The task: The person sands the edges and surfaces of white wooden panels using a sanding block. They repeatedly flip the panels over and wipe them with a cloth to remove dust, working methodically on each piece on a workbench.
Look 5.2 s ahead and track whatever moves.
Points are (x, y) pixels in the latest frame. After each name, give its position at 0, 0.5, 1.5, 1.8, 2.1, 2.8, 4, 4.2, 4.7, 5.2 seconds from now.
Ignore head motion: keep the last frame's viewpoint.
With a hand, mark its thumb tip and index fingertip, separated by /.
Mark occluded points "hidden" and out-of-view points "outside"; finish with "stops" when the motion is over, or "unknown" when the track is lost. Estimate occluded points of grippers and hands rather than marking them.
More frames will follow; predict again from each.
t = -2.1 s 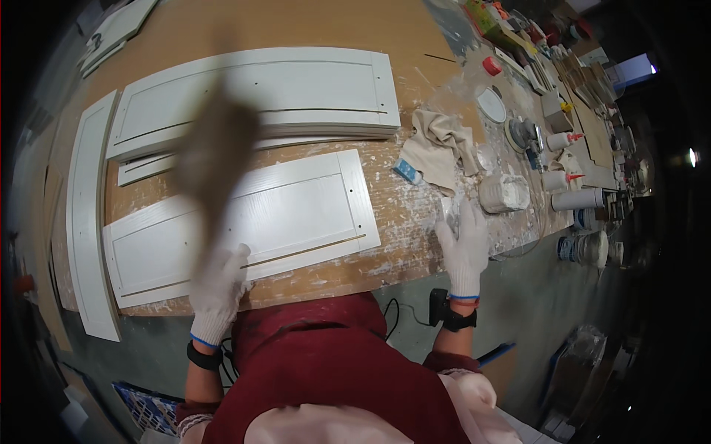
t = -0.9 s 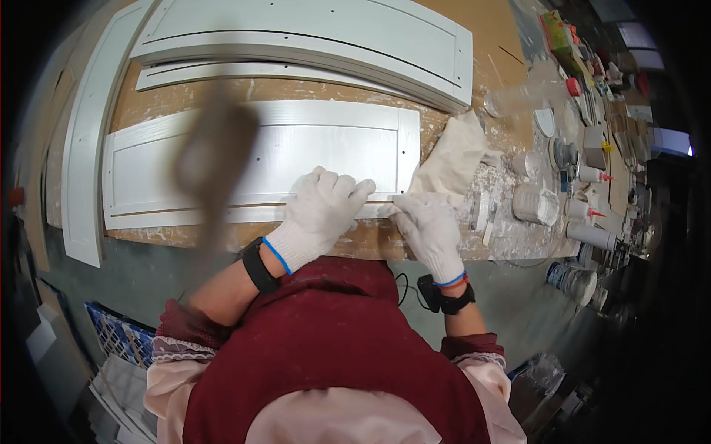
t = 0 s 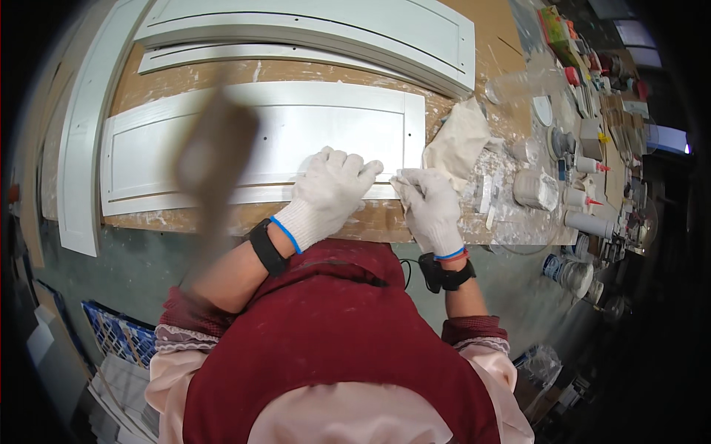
beige wiping cloth: (455, 150) (455, 149) (454, 149) (452, 147) (454, 149) (456, 148) (523, 117) (501, 122) stops
small blue sanding block: (468, 131) (468, 131) (468, 131) (468, 131) (468, 131) (468, 131) (468, 131) (468, 131) (503, 174) (529, 213)
white wooden panel: (264, 142) (264, 143) (265, 141) (264, 141) (265, 140) (263, 141) (276, 137) (283, 132) (309, 129) (287, 134)
left hand: (357, 200)/(377, 167) (356, 199)/(376, 165) (356, 199)/(376, 166) (353, 197)/(373, 166) (355, 197)/(376, 166) (356, 198)/(375, 164) (349, 201)/(370, 168) (347, 200)/(368, 170) (336, 200)/(360, 167) (337, 203)/(359, 167)
right hand: (399, 185)/(402, 178) (407, 186)/(409, 179) (403, 188)/(402, 184) (400, 188)/(402, 184) (403, 189)/(404, 183) (412, 184)/(412, 185) (573, 112)/(578, 107) (509, 111)/(513, 106) (435, 134)/(437, 124) (508, 204)/(512, 203)

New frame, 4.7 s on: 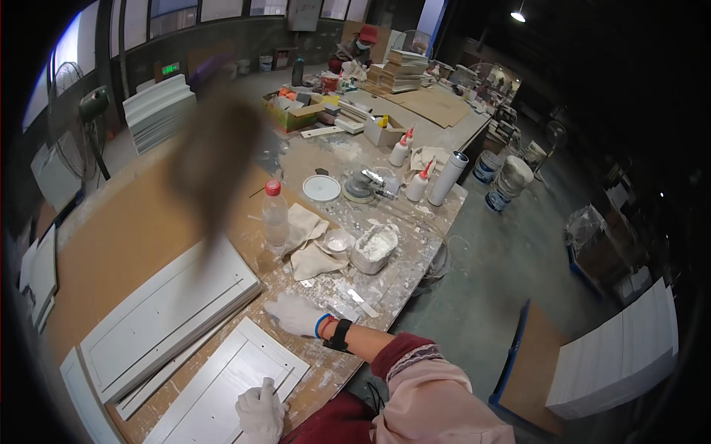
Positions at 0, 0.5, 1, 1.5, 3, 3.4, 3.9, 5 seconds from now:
small blue sanding block: (323, 300) (367, 291) (360, 236) (336, 234) (386, 304) (364, 301) (352, 309) hidden
white wooden panel: (226, 391) (220, 404) (222, 404) (220, 405) (219, 402) (220, 403) (223, 396) (230, 389)
right hand: (281, 316)/(276, 308) (357, 295)/(364, 286) (355, 240)/(363, 231) (339, 239)/(340, 230) (381, 306)/(388, 298) (361, 305)/(366, 295) (348, 311)/(355, 304) (343, 315)/(343, 304)

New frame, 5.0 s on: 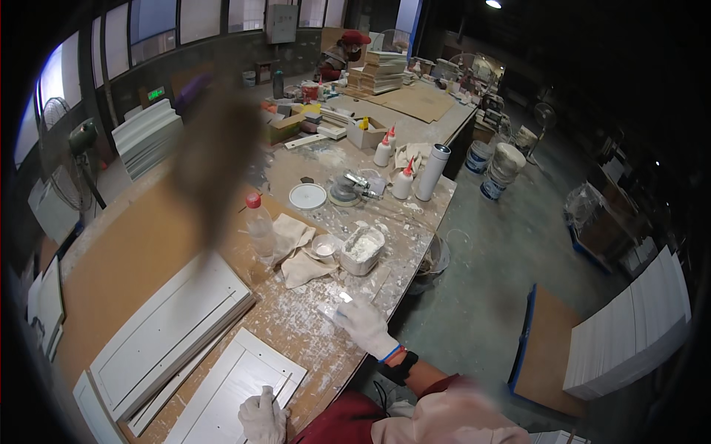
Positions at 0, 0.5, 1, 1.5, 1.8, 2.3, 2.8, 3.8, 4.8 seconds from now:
small blue sanding block: hidden hidden hidden (343, 335) (320, 367) (308, 373) (309, 375) (308, 377) (327, 352)
white wooden panel: (234, 398) (232, 400) (226, 399) (224, 417) (225, 419) (223, 425) stops
right hand: (338, 318)/(338, 308) (338, 318)/(341, 312) (340, 319)/(340, 312) (342, 335)/(342, 328) (318, 367)/(320, 363) (306, 377)/(304, 369) (309, 379)/(306, 373) (310, 382)/(303, 375) (326, 354)/(328, 347)

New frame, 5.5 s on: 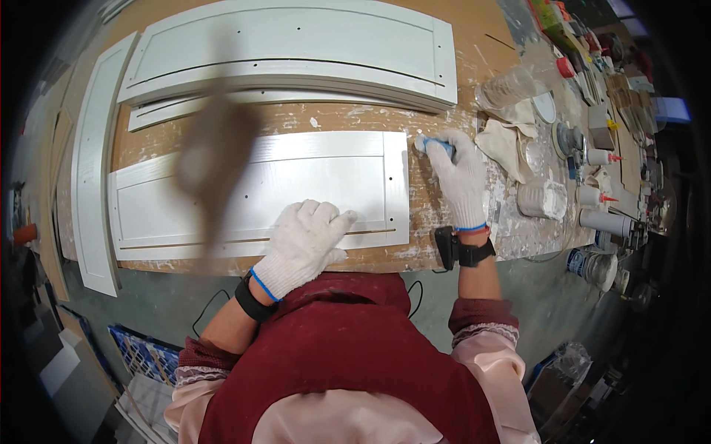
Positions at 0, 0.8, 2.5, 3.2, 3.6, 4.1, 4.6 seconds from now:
small blue sanding block: (433, 145) (415, 125) (398, 122) (397, 120) (417, 141) (428, 252) (427, 251)
right hand: (431, 146)/(435, 143) (409, 123)/(415, 118) (391, 124)/(396, 112) (392, 120)/(394, 110) (412, 140)/(416, 135) (427, 257)/(431, 253) (424, 253)/(430, 250)

